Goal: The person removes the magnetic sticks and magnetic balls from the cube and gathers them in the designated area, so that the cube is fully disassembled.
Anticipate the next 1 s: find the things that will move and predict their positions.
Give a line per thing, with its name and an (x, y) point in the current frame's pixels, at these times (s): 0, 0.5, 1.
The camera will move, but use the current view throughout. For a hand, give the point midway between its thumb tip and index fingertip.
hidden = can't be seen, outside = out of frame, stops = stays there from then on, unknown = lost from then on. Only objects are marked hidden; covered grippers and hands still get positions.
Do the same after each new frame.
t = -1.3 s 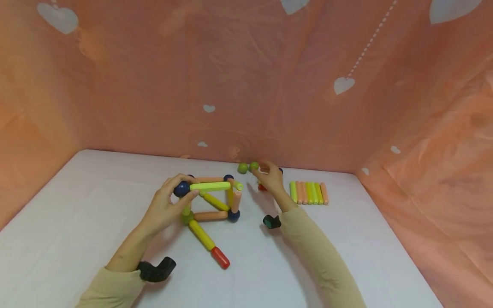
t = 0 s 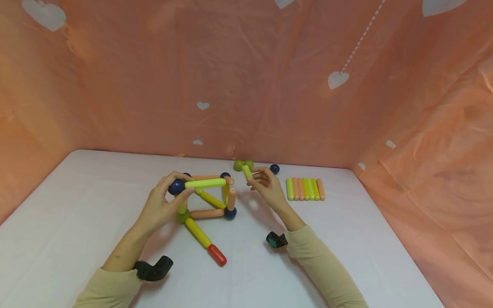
short lime magnetic stick: (247, 173) (262, 188) hidden
right hand: (246, 176) (262, 189) (250, 185)

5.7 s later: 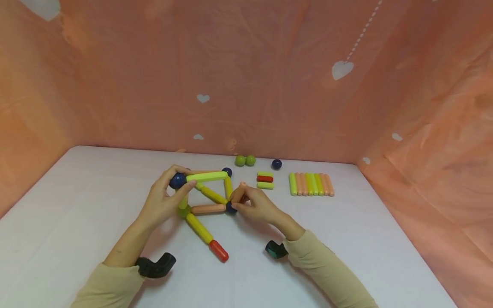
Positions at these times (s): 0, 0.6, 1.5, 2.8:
long peach magnetic stick: (239, 192) (270, 188) (328, 179) (334, 185)
right hand: (231, 204) (265, 196) (326, 181) (296, 176)

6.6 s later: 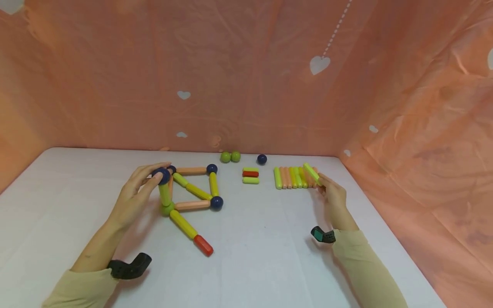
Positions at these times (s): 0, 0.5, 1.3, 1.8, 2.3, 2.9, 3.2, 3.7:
short red magnetic stick: (203, 245) (203, 245) (203, 245) (203, 245) (203, 245) (203, 245) (202, 244) (209, 230)
right hand: (317, 177) (327, 175) (314, 172) (266, 176) (227, 196) (198, 232) (195, 239) (203, 232)

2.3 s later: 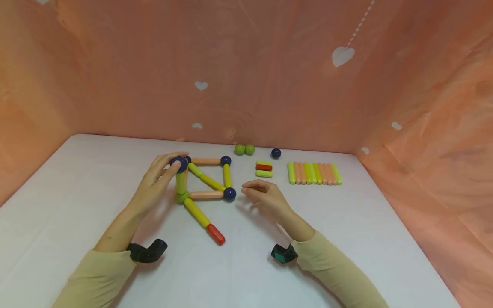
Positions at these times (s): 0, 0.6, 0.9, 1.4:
short red magnetic stick: (216, 234) (216, 234) (215, 234) (222, 222)
right hand: (240, 189) (210, 223) (207, 230) (215, 223)

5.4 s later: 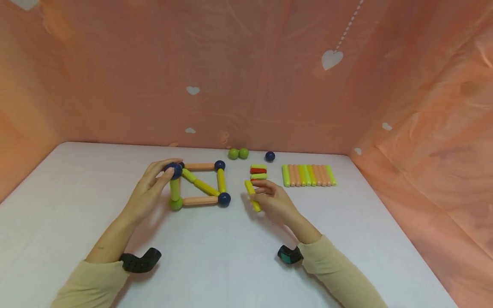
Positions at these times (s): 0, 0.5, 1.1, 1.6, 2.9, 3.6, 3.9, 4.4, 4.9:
long yellow magnetic stick: (253, 196) (285, 200) (290, 210) stops
dark blue magnetic ball: (174, 170) (173, 170) (174, 171) (174, 171) (187, 258) (211, 260) (215, 262) (221, 232) (230, 179)
magnetic stick-and-ball frame: (200, 184) (200, 184) (199, 185) (200, 185) (199, 195) (201, 194) (203, 196) (202, 195) (199, 190)
left hand: (174, 166) (173, 167) (171, 164) (171, 155) (173, 197) (180, 222) (183, 224) (185, 216) (190, 204)
right hand: (249, 190) (281, 193) (277, 191) (220, 195) (224, 173) (220, 207) (215, 229) (217, 220) (220, 200)

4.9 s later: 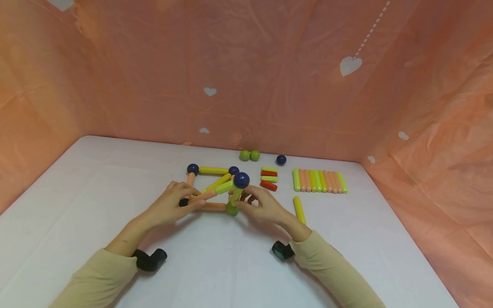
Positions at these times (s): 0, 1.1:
left hand: (200, 203) (222, 192)
right hand: (230, 201) (233, 186)

